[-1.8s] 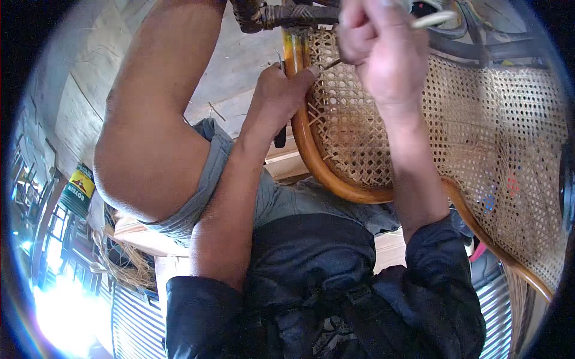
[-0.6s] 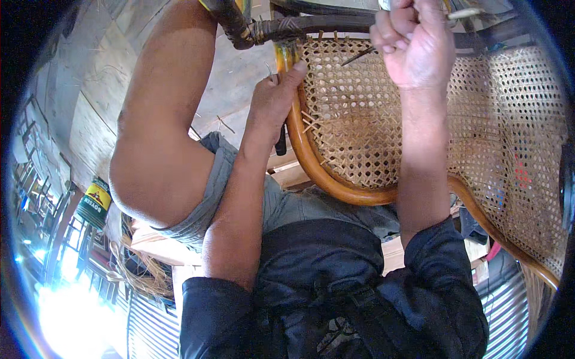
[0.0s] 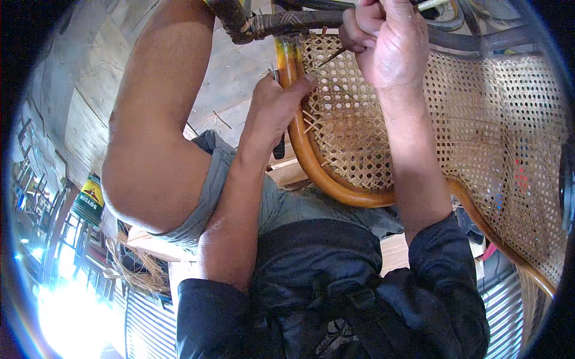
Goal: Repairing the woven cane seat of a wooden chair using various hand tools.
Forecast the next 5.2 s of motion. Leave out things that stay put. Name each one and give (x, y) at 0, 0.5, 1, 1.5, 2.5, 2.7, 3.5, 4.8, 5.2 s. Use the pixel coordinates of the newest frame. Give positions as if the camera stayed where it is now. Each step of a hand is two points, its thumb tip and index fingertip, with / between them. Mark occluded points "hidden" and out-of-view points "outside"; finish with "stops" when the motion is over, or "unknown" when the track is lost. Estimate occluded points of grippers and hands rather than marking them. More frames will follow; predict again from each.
wooden chair with woven cane: (436, 117) (436, 118) (447, 93) (419, 51) (440, 102) (454, 110) (447, 112) (433, 74) (448, 28)
pale-handled awl: (382, 29) (369, 34) (434, 115) (351, 183) (344, 158) stops
black-handled knife: (278, 124) (277, 124) (270, 115) (248, 101) (279, 119) (283, 125) (282, 124) (255, 116) (252, 109)
left hand: (313, 79)/(307, 83) (308, 78)/(306, 80) (291, 65)/(291, 67) (283, 49)/(289, 49) (304, 70)/(302, 74) (310, 75)/(310, 80) (300, 69)/(308, 77) (288, 60)/(290, 57) (277, 47)/(285, 47)
right hand: outside/(368, 2) outside/(331, 10) (502, 167)/(471, 130) (384, 214)/(385, 212) (414, 123)/(414, 111) (339, 59)/(332, 48) (300, 65)/(300, 62) (441, 211)/(438, 202) (442, 217)/(442, 213)

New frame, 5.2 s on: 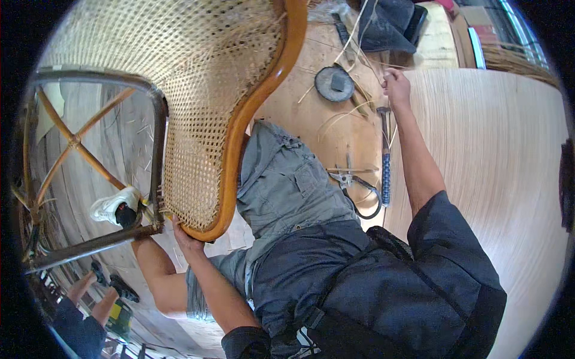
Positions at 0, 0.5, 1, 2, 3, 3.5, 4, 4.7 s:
wooden chair with woven cane: (175, 85) (162, 81) (164, 85) (172, 83) (187, 113) (187, 113) (215, 87) (212, 77)
black-handled knife: (205, 239) (203, 237) (206, 240) (206, 237) (205, 246) (194, 250) (218, 226) (211, 220)
left hand: (174, 215)/(183, 205) (172, 219)/(179, 206) (171, 218)/(180, 206) (173, 216)/(183, 204) (190, 236)/(196, 233) (184, 237)/(196, 241) (184, 216)/(201, 207) (177, 214)/(196, 199)
right hand: (385, 72)/(383, 71) (363, 78)/(364, 75) (363, 71)/(361, 70) (370, 77)/(371, 73) (201, 222)/(187, 225) (189, 233)/(178, 231) (180, 192)/(178, 196) (181, 195)/(178, 195)

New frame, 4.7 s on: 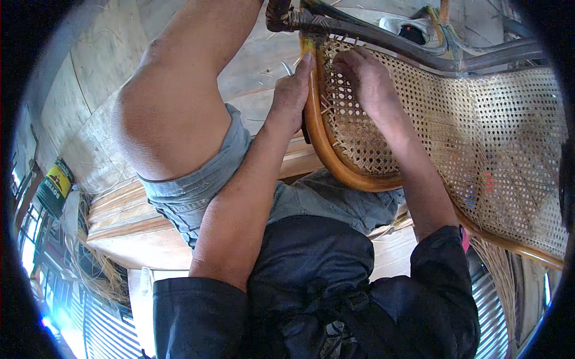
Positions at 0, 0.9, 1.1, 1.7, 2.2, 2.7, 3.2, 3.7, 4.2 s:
wooden chair with woven cane: (449, 126) (455, 127) (452, 130) (441, 114) (438, 111) (443, 112) (445, 116) (441, 112) (446, 119)
black-handled knife: (299, 108) (301, 109) (300, 107) (274, 100) (278, 125) (284, 136) (294, 114) (306, 117) (285, 134)
left hand: (307, 55)/(318, 75) (307, 55)/(315, 83) (309, 52)/(316, 79) (284, 48)/(282, 66) (326, 91)/(300, 99) (310, 94)/(304, 99) (316, 104)/(303, 93) (319, 113)/(314, 102) (307, 95)/(310, 102)
right hand: (340, 65)/(338, 58) (338, 63)/(328, 61) (337, 72)/(329, 63) (420, 162)/(422, 157) (418, 156)/(420, 153) (413, 151)/(416, 147) (415, 151)/(416, 147) (414, 152)/(414, 147) (416, 157)/(417, 151)

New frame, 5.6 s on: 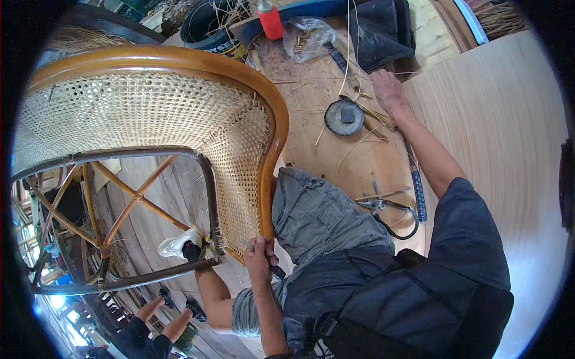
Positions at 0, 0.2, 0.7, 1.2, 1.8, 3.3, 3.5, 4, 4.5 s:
wooden chair with woven cane: (193, 135) (191, 135) (190, 131) (194, 146) (222, 159) stops
black-handled knife: (271, 265) (268, 260) (272, 254) (248, 263) (278, 268) (269, 290) (271, 293) (270, 292) (266, 293)
black-handled scissors: (386, 211) (386, 211) (386, 211) (386, 211) (386, 211) (386, 211) (389, 204) (390, 209) (344, 207)
long thin cane strand: (361, 142) (361, 142) (340, 139) (314, 137) (307, 222) (315, 225) (311, 204) (317, 215) (318, 200)
left hand: (260, 236)/(268, 242) (260, 236)/(268, 241) (276, 234)/(282, 236) (255, 251)/(257, 248) (284, 258)/(291, 264) (278, 282)/(284, 280) (279, 282)/(285, 280) (277, 280)/(284, 281) (274, 284)/(281, 286)
right hand: (375, 82)/(373, 79) (375, 78)/(374, 76) (323, 185)/(319, 186) (301, 132)/(298, 133) (376, 194)/(378, 188) (361, 182)/(364, 179) (393, 196)/(392, 189) (390, 204)/(394, 196) (340, 203)/(338, 184)

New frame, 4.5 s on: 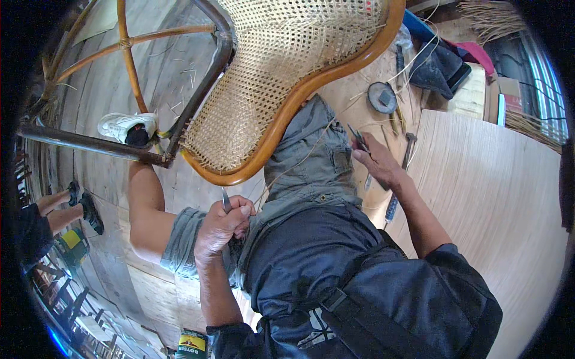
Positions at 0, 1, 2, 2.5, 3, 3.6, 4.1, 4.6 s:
black-handled knife: (230, 215) (249, 212) (204, 205) (196, 228) (204, 224) (205, 232) (232, 201) (246, 197)
black-handled scissors: (368, 154) (366, 184) stops
round metal lid: (382, 98) (382, 98) (382, 98) (382, 98) (382, 98) (384, 97) (383, 92) (256, 151)
small dark square block: (385, 97) (385, 97) hidden hidden hidden hidden hidden (277, 135)
long thin cane strand: (310, 148) (301, 151) (225, 165) (195, 166) (203, 165) (166, 142) (208, 131) (254, 123)
left hand: (249, 206)/(252, 213) (270, 201)/(270, 203) (223, 188)/(228, 180) (200, 210)/(212, 206) (208, 211)/(218, 207) (192, 209)/(196, 203) (240, 186)/(248, 186) (258, 183)/(263, 188)
right hand: (354, 153)/(354, 140) (328, 106)/(322, 108) (235, 147)/(237, 142) (185, 106)/(198, 99) (193, 87)/(200, 80) (386, 97)/(392, 90) (389, 89)/(396, 86) (275, 138)/(275, 127)

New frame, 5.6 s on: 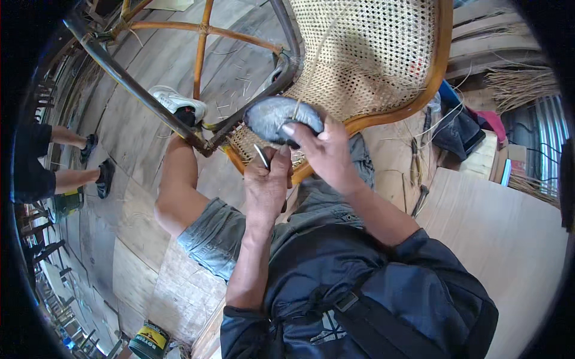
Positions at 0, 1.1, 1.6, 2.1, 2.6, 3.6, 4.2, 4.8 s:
black-handled knife: (271, 175) (270, 199) (272, 190) (302, 190) (323, 173) (232, 195) (263, 78) (240, 122)
round metal lid: (283, 121) (264, 154) (273, 148) (360, 126) (335, 134) (403, 175) (399, 188) (399, 188)
small dark square block: (305, 121) (300, 130) (294, 143) (374, 131) (348, 140) hidden hidden hidden
long thin cane strand: (314, 63) (265, 102) (275, 176) (402, 110) (372, 121) hidden hidden hidden
left hand: (285, 151)/(288, 169) (274, 169)/(280, 181) (285, 164)/(287, 183) (316, 178)/(311, 185) (337, 160)/(326, 162) (244, 174)/(251, 185) (258, 94)/(251, 90) (239, 124)/(240, 130)
right hand: (288, 129)/(289, 115) (294, 129)/(290, 127) (283, 145)/(281, 135) (373, 120)/(376, 113) (352, 127)/(353, 129) (415, 165)/(417, 163) (274, 78)/(269, 75) (271, 105)/(271, 104)

